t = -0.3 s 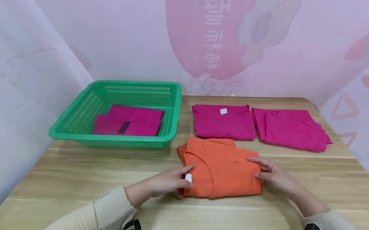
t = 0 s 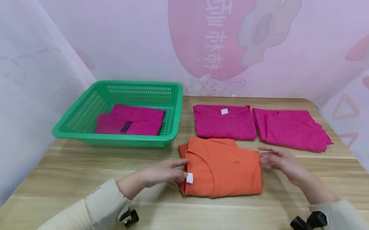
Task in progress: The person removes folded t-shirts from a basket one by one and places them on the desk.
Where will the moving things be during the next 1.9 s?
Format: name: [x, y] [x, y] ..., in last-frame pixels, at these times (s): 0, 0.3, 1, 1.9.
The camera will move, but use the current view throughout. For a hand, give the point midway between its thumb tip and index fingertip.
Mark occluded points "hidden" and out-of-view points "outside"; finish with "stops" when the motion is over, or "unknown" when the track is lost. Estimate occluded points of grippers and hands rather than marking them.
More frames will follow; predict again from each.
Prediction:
left hand: [182, 166] [172, 150] [145, 123] [113, 109]
right hand: [250, 151] [247, 134] [197, 120] [147, 112]

